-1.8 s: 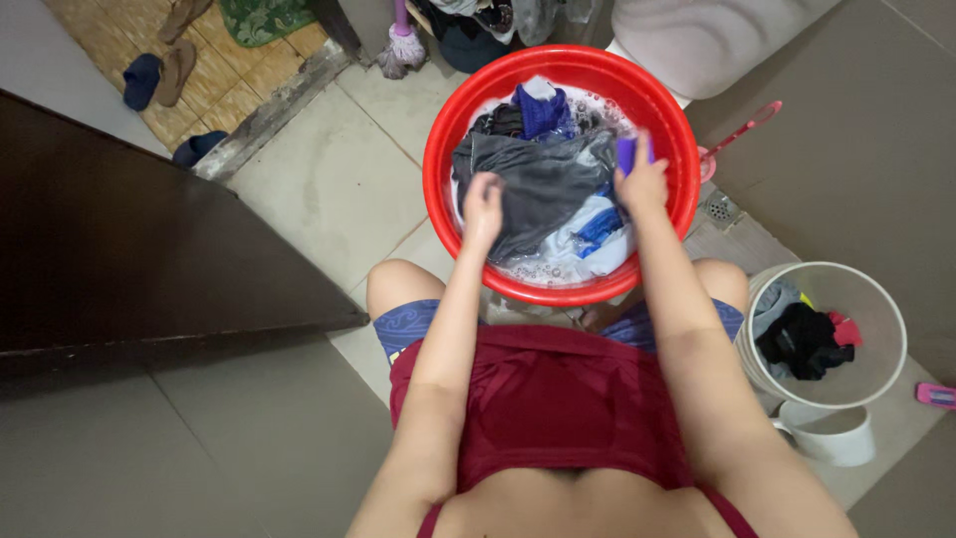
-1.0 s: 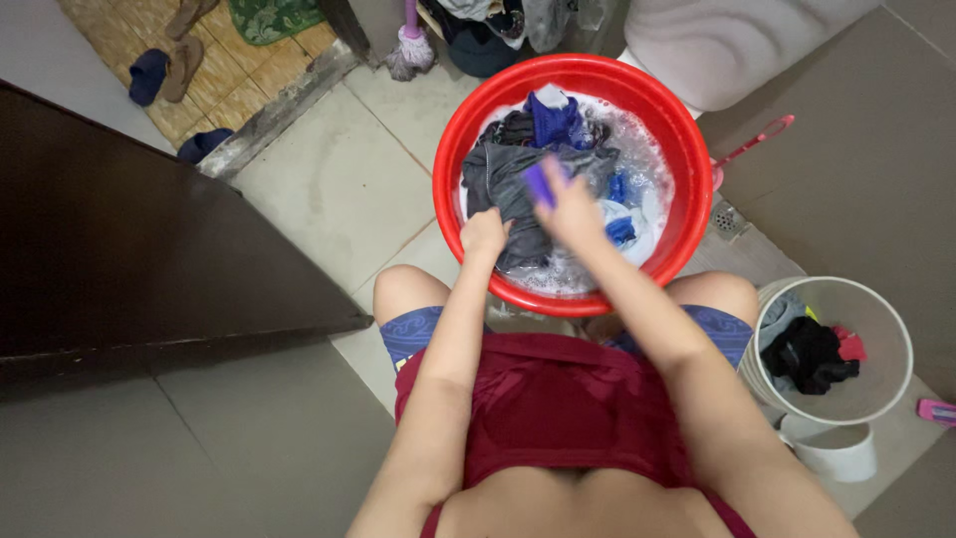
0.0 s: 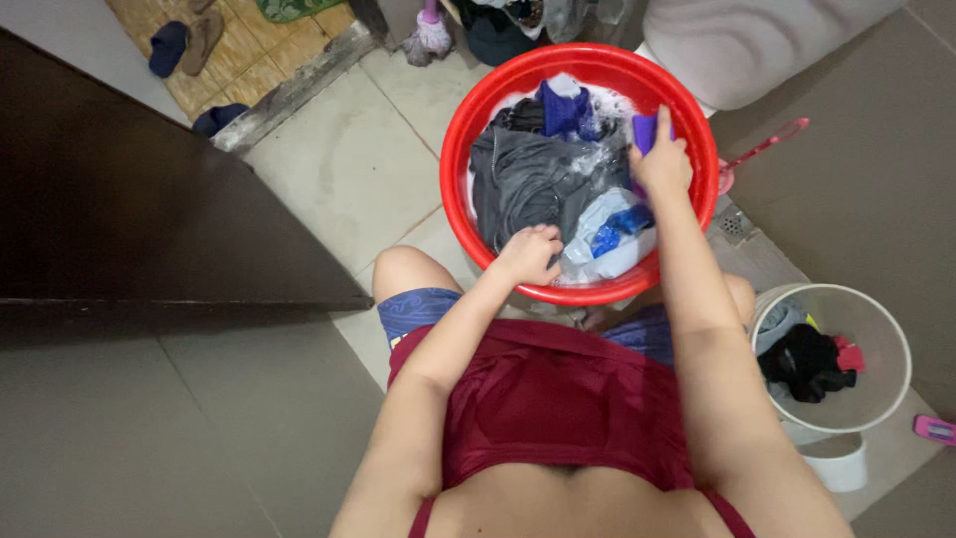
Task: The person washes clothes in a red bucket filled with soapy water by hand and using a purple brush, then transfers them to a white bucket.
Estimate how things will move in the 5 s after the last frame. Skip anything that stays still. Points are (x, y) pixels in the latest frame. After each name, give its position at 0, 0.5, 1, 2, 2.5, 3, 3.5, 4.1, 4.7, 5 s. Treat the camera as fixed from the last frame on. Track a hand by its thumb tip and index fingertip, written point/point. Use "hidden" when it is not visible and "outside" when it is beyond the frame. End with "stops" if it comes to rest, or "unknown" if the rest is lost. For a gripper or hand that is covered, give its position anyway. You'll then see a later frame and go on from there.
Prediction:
dark grey garment: (535, 185) (520, 181) (518, 181) (540, 175) (521, 191) (533, 198) (570, 162) (558, 188) (555, 196) (565, 183)
purple scrub brush: (647, 138) (639, 164) (635, 165) (508, 197) (531, 184) (576, 184) (640, 171) (636, 160) (630, 151) (523, 178)
left hand: (561, 268)/(553, 253) (567, 185)/(558, 200) (557, 171)/(566, 176) (474, 175)/(485, 179) (475, 166)/(481, 169) (504, 176)/(504, 184) (631, 95)/(640, 79) (503, 171)/(509, 166) (499, 199)/(503, 199) (492, 187)/(505, 186)
right hand: (632, 151)/(668, 108) (623, 175)/(660, 141) (618, 178)/(657, 145) (520, 211)/(532, 165) (534, 205)/(543, 156) (571, 198)/(590, 154) (633, 152)/(681, 140) (617, 177)/(664, 134) (610, 166)/(621, 132) (518, 213)/(520, 181)

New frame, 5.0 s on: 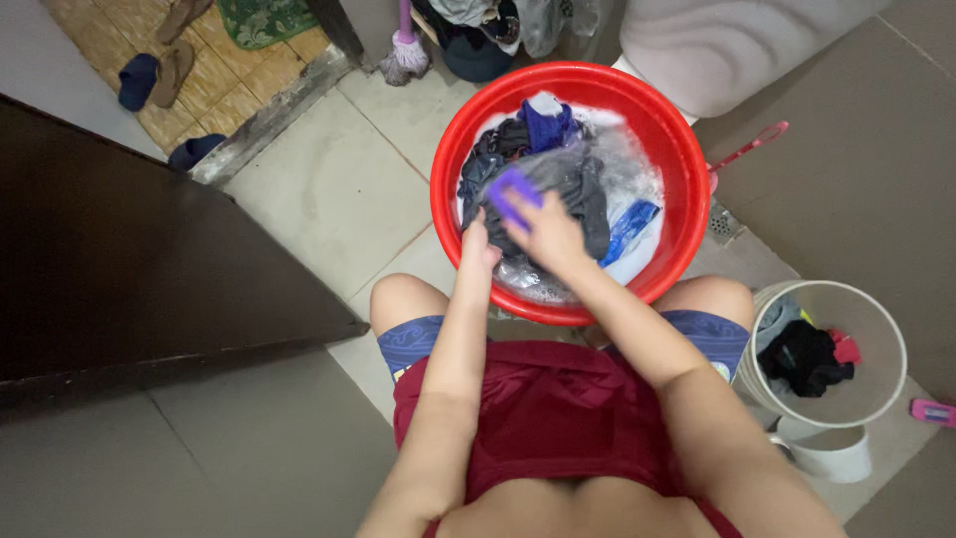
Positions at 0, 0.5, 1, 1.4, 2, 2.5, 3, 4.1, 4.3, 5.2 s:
dark grey garment: (556, 194) (547, 187) (532, 202) (556, 205) (557, 203) (556, 195) (563, 194) (557, 213) stops
purple scrub brush: (514, 196) (528, 201) (577, 174) (632, 167) (625, 168) (508, 225) (527, 212) (632, 168) (618, 185) (512, 188)
left hand: (482, 204)/(495, 202) (472, 204)/(487, 202) (471, 208)/(482, 209) (519, 211)/(504, 216) (530, 207)/(530, 207) (488, 200)/(513, 209) (474, 211)/(509, 221) (564, 206)/(563, 172) (525, 185)/(521, 181) (476, 214)/(494, 210)
right hand: (512, 231)/(511, 199) (522, 238)/(517, 207) (567, 204)/(569, 176) (614, 190)/(629, 157) (610, 187)/(635, 145) (520, 240)/(530, 184) (524, 244)/(527, 188) (618, 172)/(660, 135) (609, 187)/(642, 153) (518, 217)/(524, 169)

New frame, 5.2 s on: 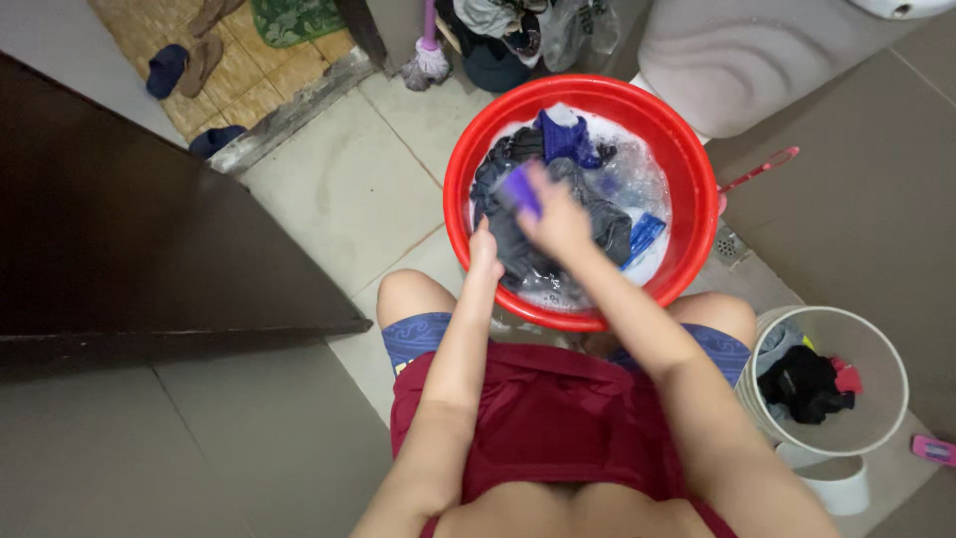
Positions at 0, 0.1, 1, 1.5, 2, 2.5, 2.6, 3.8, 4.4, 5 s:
dark grey garment: (560, 224) (566, 209) (545, 205) (554, 171) (574, 216) (571, 228) (574, 232) (542, 236) (579, 209) (633, 141)
purple scrub brush: (521, 190) (518, 211) (590, 204) (665, 131) (636, 188) (634, 186) (635, 183) (563, 183) (661, 180) (680, 177)
left hand: (484, 215)/(502, 212) (481, 216)/(501, 212) (527, 157)/(520, 161) (501, 186)/(503, 169) (555, 179)/(547, 169) (557, 226)/(541, 201) (561, 227)/(544, 209) (486, 196)/(467, 189) (553, 222)/(548, 223) (647, 40)/(661, 27)
right hand: (526, 219)/(535, 171) (526, 221)/(533, 177) (585, 211)/(620, 173) (650, 142)/(693, 103) (619, 211)/(652, 164) (618, 203)/(649, 160) (619, 201)/(649, 160) (554, 199)/(574, 162) (643, 182)/(694, 154) (664, 176)/(724, 162)

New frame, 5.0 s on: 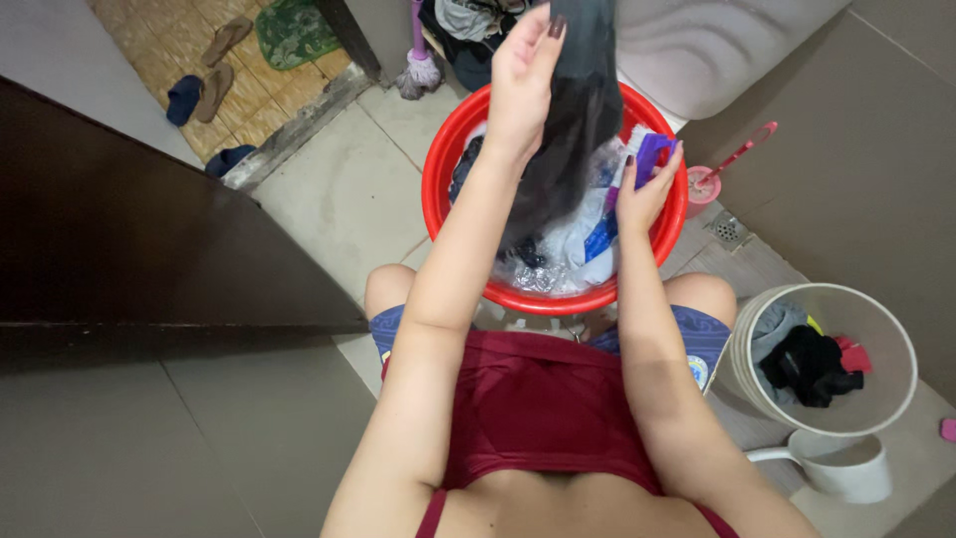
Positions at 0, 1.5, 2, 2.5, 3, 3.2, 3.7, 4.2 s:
dark grey garment: (565, 120) (520, 189) (508, 185) (508, 185) (517, 176) (511, 172) (543, 170) (525, 171)
purple scrub brush: (645, 161) (614, 162) (569, 181) (573, 180) (602, 184) (618, 199) (648, 164) (599, 148)
left hand: (562, 25)/(574, 13) (484, 202)/(492, 203) (461, 200)/(468, 197) (465, 202)/(476, 201) (497, 188)/(494, 186) (555, 135)/(561, 132) (488, 89)/(502, 70) (500, 195)/(478, 181)
right hand: (631, 162)/(685, 143) (594, 174)/(620, 137) (557, 199)/(569, 157) (567, 202)/(564, 161) (594, 177)/(624, 148) (628, 185)/(624, 182) (671, 155)/(642, 147) (586, 167)/(618, 126)

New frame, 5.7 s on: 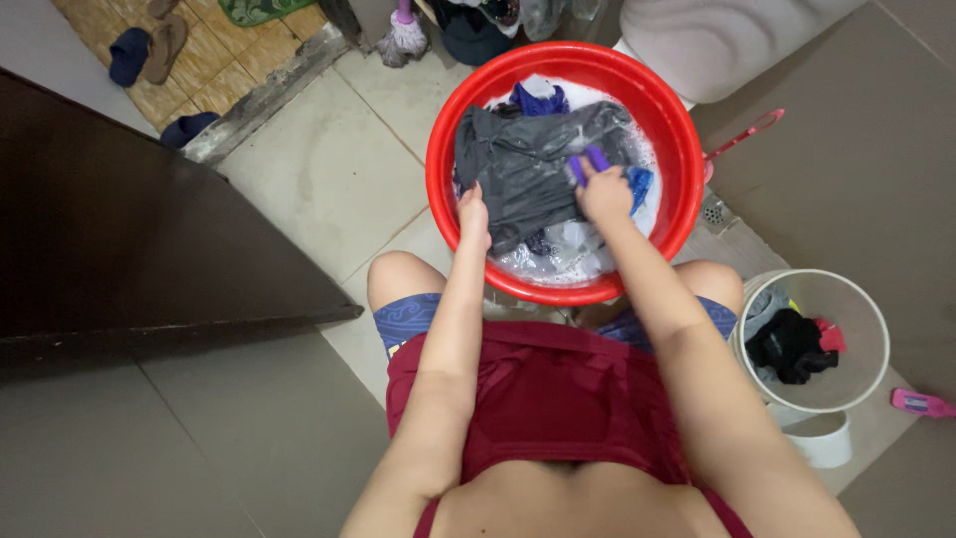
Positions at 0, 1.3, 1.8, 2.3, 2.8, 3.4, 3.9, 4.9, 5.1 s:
dark grey garment: (530, 167) (574, 180) (557, 195) (551, 207) (556, 206) (568, 192) (579, 194) (561, 188) (565, 197)
purple scrub brush: (589, 166) (706, 84) (626, 148) (545, 160) (544, 171) (534, 152) (535, 188) (609, 176) (621, 170)
left hand: (472, 182)/(482, 182) (512, 181)/(500, 166) (523, 196)/(519, 190) (528, 198)/(515, 186) (521, 200)/(508, 191) (521, 203)/(505, 195) (521, 202)/(503, 193) (521, 200)/(501, 192) (526, 195)/(516, 189)
right hand: (576, 186)/(577, 155) (675, 94)/(729, 42) (607, 169)/(623, 142) (548, 182)/(558, 149) (546, 198)/(541, 164) (542, 184)/(541, 152) (550, 207)/(544, 175) (601, 197)/(598, 168) (611, 164)/(624, 135)

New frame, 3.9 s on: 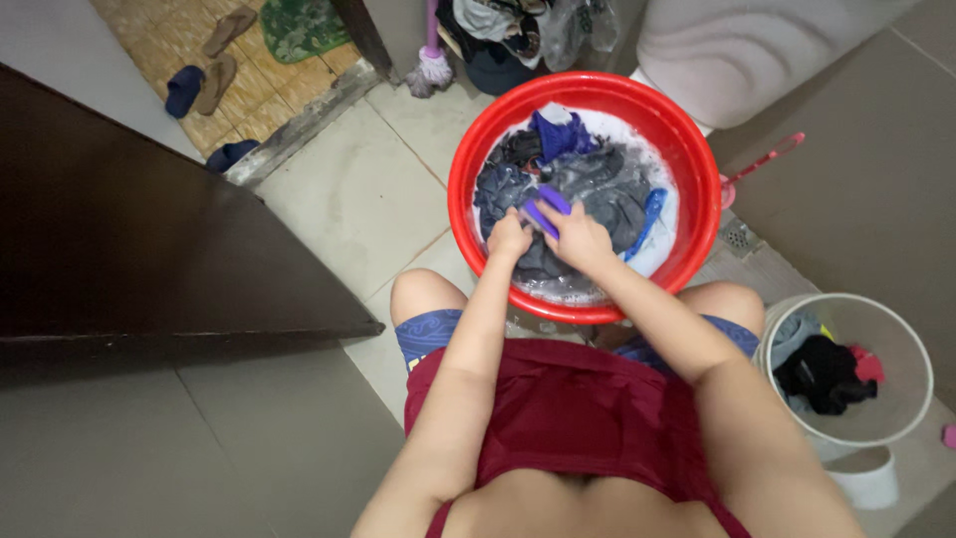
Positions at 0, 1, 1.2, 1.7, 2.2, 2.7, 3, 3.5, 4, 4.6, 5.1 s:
dark grey garment: (590, 217) (572, 211) (576, 220) (622, 154) (581, 183) (574, 188) (576, 186) (583, 199) (714, 144) (935, 346) (839, 371)
purple scrub brush: (545, 211) (618, 198) (630, 193) (642, 174) stops
left hand: (533, 225)/(516, 216) (533, 223)/(514, 216) (537, 218)/(528, 212) (648, 101)/(650, 101) (525, 188)/(557, 187) (531, 158)/(532, 156) (546, 158)/(546, 158) (575, 168)/(556, 166) (692, 143)/(673, 95) (882, 346)/(921, 288) (632, 241)/(630, 213)
right hand: (561, 229)/(555, 199) (611, 219)/(608, 192) (621, 187)/(632, 159) (572, 221)/(613, 138) (602, 158)/(606, 141) (605, 185)/(628, 147) (603, 177)/(593, 162) (600, 170)/(578, 176) (754, 150)/(721, 126) (906, 338)/outside (722, 198)/(741, 172)

